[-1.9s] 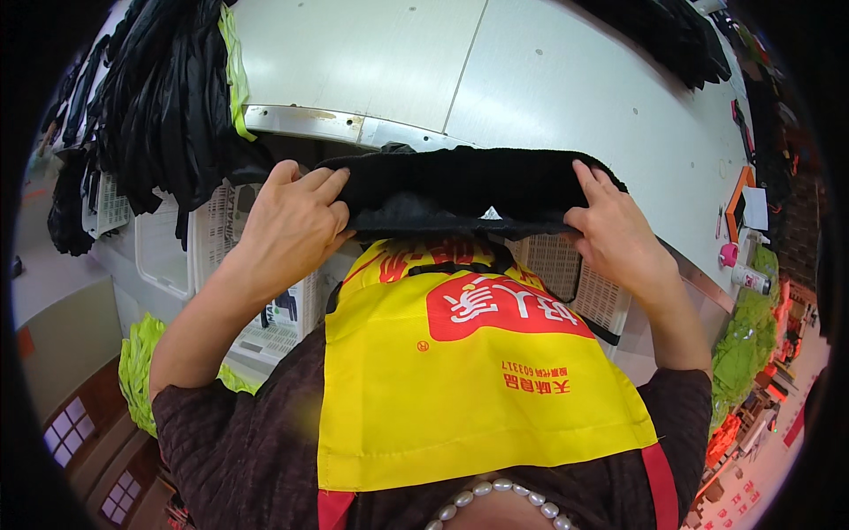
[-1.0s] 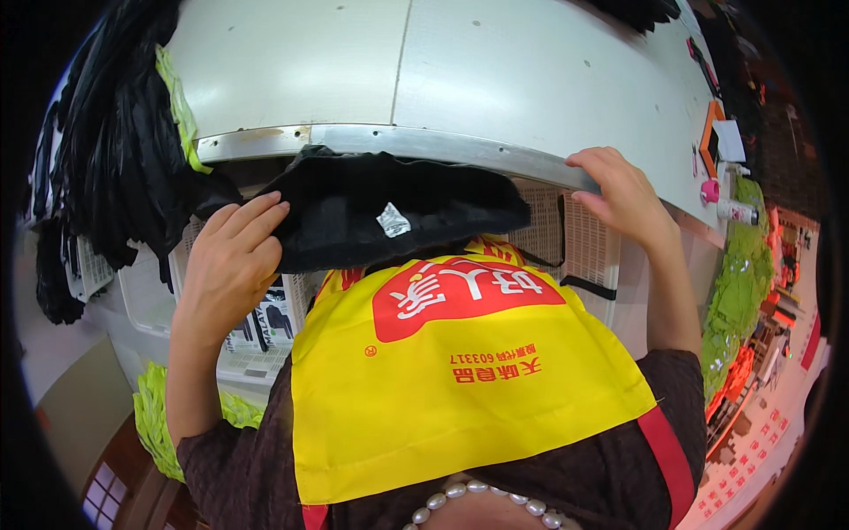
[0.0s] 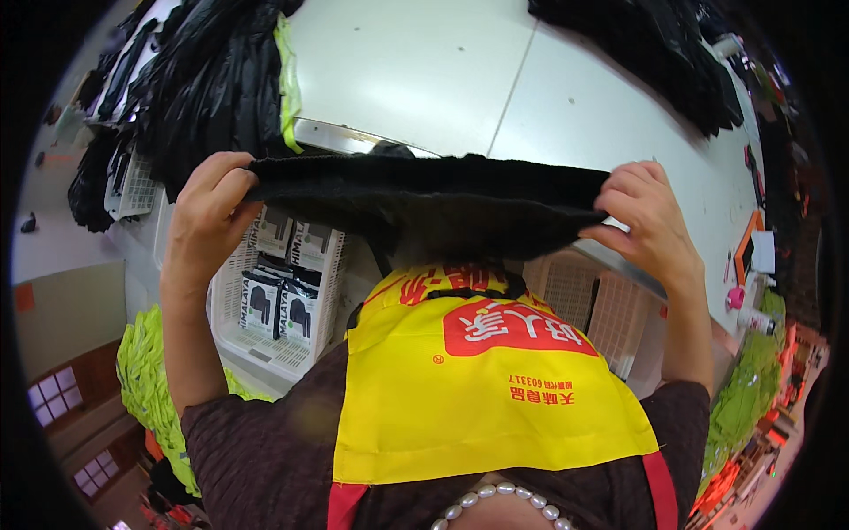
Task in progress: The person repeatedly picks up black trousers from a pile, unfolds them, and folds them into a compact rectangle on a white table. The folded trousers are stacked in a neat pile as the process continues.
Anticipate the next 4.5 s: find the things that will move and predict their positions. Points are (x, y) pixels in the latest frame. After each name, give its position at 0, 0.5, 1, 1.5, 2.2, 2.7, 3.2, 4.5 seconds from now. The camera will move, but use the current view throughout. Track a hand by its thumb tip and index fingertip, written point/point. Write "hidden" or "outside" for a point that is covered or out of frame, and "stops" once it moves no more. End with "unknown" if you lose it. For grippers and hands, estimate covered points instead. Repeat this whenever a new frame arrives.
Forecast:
black trousers: (431, 205) (402, 197) (382, 227) (329, 175) (352, 143) (346, 103) (299, 103) (181, 126)
left hand: (255, 200)/(248, 183) (231, 188)/(209, 184) (182, 200)/(181, 176) (203, 8)/outside (337, 224)/(364, 230) (377, 247)/(401, 255) (277, 225)/(299, 198) (111, 191)/(105, 180)
right hand: (597, 229)/(611, 217) (619, 126)/(627, 121) (654, 181)/(632, 168) unknown

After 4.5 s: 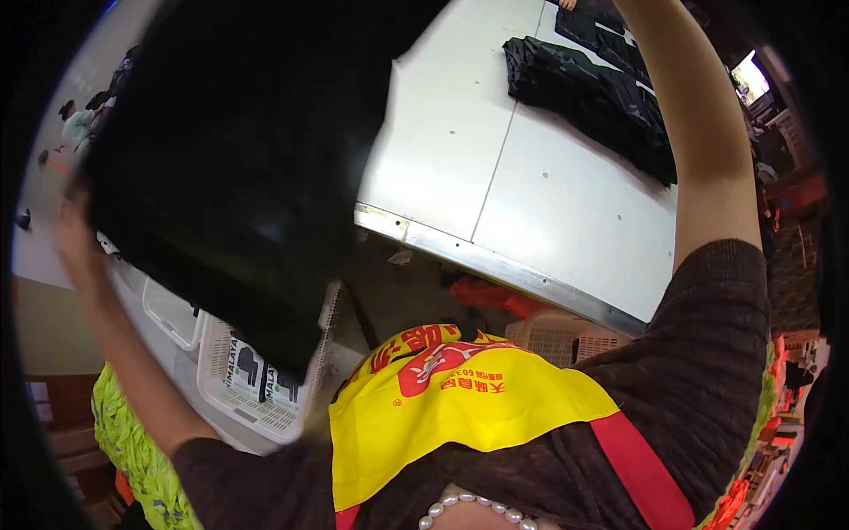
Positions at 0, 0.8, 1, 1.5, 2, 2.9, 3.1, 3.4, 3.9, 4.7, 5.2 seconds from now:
black trousers: (239, 166) (519, 194) (492, 190) (486, 180) (491, 180) (520, 250) (520, 253) (525, 238) (485, 185) (439, 184) (435, 182)
pink thread snips: (701, 301) (701, 301) (701, 301) (701, 301) (701, 301) (701, 301) (700, 302) (699, 278) (694, 233) (347, 91) (350, 91)
left hand: (143, 207)/(136, 196) (610, 268)/(612, 256) (623, 277)/(625, 267) (452, 201)/(458, 194) (347, 127)/(346, 108) (304, 112)/(300, 117) (288, 114)/(286, 118) (295, 100)/(288, 102) (311, 95)/(315, 97) (327, 98)/(325, 97) (321, 95)/(321, 94)
right hand: outside (701, 290)/(699, 280) (669, 291)/(674, 263) (661, 277)/(661, 266) (663, 286)/(665, 280) (665, 292)/(664, 288) (699, 305)/(700, 304) (681, 309)/(686, 314) (694, 232)/(688, 228) (355, 92)/(375, 93) (354, 89)/(376, 90)

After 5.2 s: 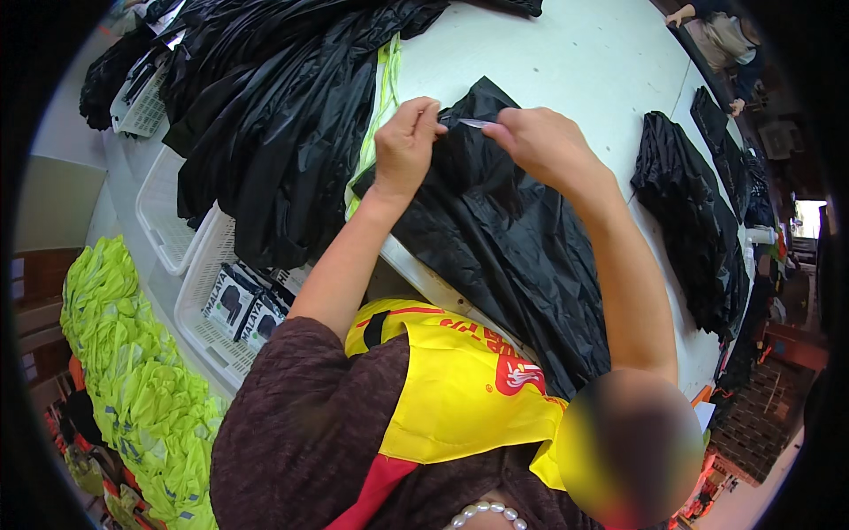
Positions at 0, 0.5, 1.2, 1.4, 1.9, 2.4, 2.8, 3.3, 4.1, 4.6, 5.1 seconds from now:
black trousers: (511, 252) (511, 230) (554, 296) (552, 311) (545, 308) (544, 284) (539, 274) (562, 265) (618, 278) (577, 316) (567, 306)
pink thread snips: (479, 125) (609, 287) (660, 375) (670, 436) hidden hidden hidden hidden hidden (647, 446) (647, 446)
left hand: (434, 109)/(433, 104) (306, 337)/(305, 322) (391, 124)/(376, 109) (397, 110)/(381, 108) (342, 106)/(344, 97) (442, 97)/(429, 105) (376, 171)/(362, 174) outside (352, 39)/(363, 36) (372, 117)/(389, 118) (369, 144)/(383, 147)
right hand: (488, 129)/(513, 139) (608, 284)/(603, 294) (646, 378)/(645, 376) (667, 433)/(667, 435) (642, 438)/(644, 446) (588, 406)/(599, 390) (598, 415)/(609, 400) (680, 459)/(690, 449) (638, 457)/(654, 438) (640, 423)/(636, 429) (646, 409)/(644, 412)

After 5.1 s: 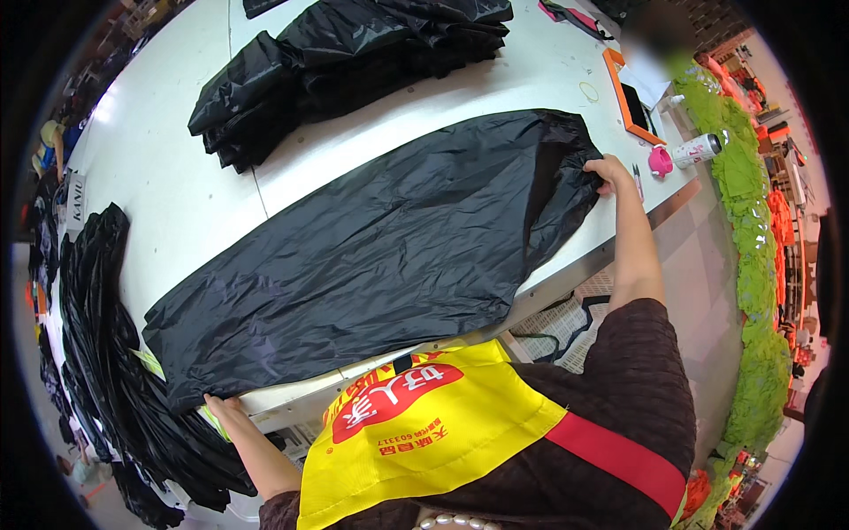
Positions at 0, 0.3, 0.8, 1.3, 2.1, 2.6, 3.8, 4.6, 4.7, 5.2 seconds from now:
black trousers: (385, 252) (386, 254) (404, 250) (404, 246) (346, 266) (318, 285) (344, 284) (355, 272) (347, 274) (313, 281)
left hand: (204, 387)/(211, 372) (206, 384)/(213, 372) (210, 397)/(210, 410) (290, 330)/(265, 311) (239, 313)/(213, 307) (238, 403)/(224, 381) (172, 394)/(175, 387) (175, 339)/(162, 334) (176, 339)/(161, 333) (188, 368)/(186, 380)
right hand: (582, 166)/(591, 164) (579, 171)/(582, 166) (618, 154)/(623, 141) (523, 139)/(532, 117) (487, 187)/(501, 150) (548, 224)/(526, 198) (542, 215)/(553, 214) (563, 162)/(574, 151) (568, 156)/(578, 152) (452, 194)/(450, 170)

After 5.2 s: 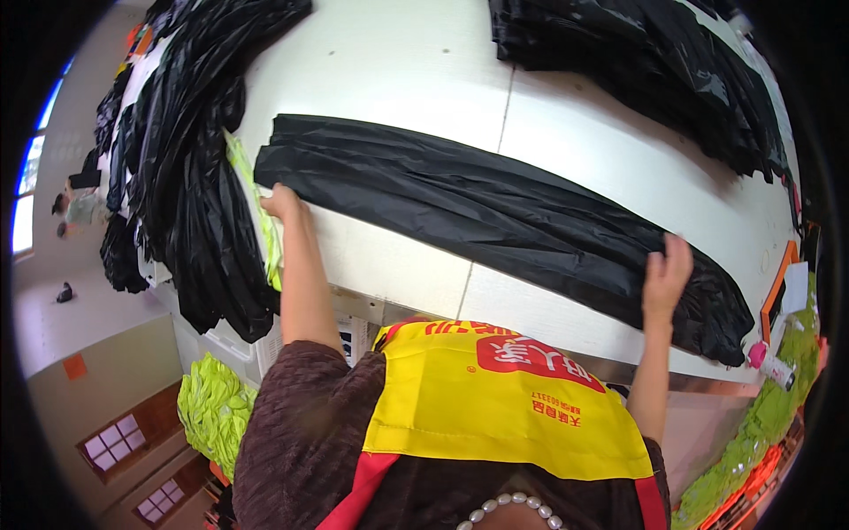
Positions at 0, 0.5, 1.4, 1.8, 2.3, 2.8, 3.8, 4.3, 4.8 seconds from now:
black trousers: (497, 212) (538, 198) (627, 213) (619, 227) (605, 241) (599, 236) (630, 241) (634, 251) (697, 204)
left hand: (278, 181)/(264, 190) (277, 141)/(289, 134) (728, 292)/(748, 281) (635, 292)/(662, 288) (546, 233)/(554, 193) (481, 215)/(459, 203) (621, 278)/(632, 230) (611, 289)/(627, 238) (492, 258)/(475, 215)
right hand: (656, 254)/(669, 236) (594, 222)/(610, 206) (470, 329)/(471, 283) (449, 303)/(450, 274) (713, 281)/(713, 286) (629, 230)/(648, 210) (611, 238)/(601, 218) (696, 265)/(695, 262) (770, 259)/(750, 229)

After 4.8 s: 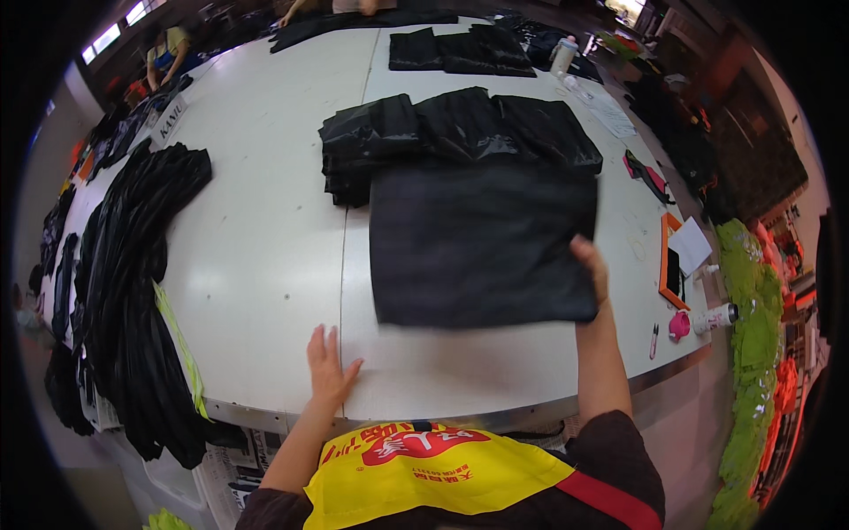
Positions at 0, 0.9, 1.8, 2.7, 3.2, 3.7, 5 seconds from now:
black trousers: (480, 245) (384, 137) (384, 137) (384, 137) hidden hidden hidden
black trousers: hidden hidden (135, 330) (286, 411) (471, 410) (441, 449) (446, 488)
left hand: (361, 362)/(335, 330) (338, 364)/(322, 347) (162, 373)/(159, 367) (252, 401)/(245, 382) (435, 403)/(434, 399) (418, 493)/(418, 492) (381, 510)/(406, 499)
right hand: (571, 238)/(545, 232) (431, 313)/(433, 323) (342, 400)/(340, 398) (324, 408)/(325, 387) (518, 426)/(513, 411) (516, 421)/(528, 367) (398, 515)/(393, 507)

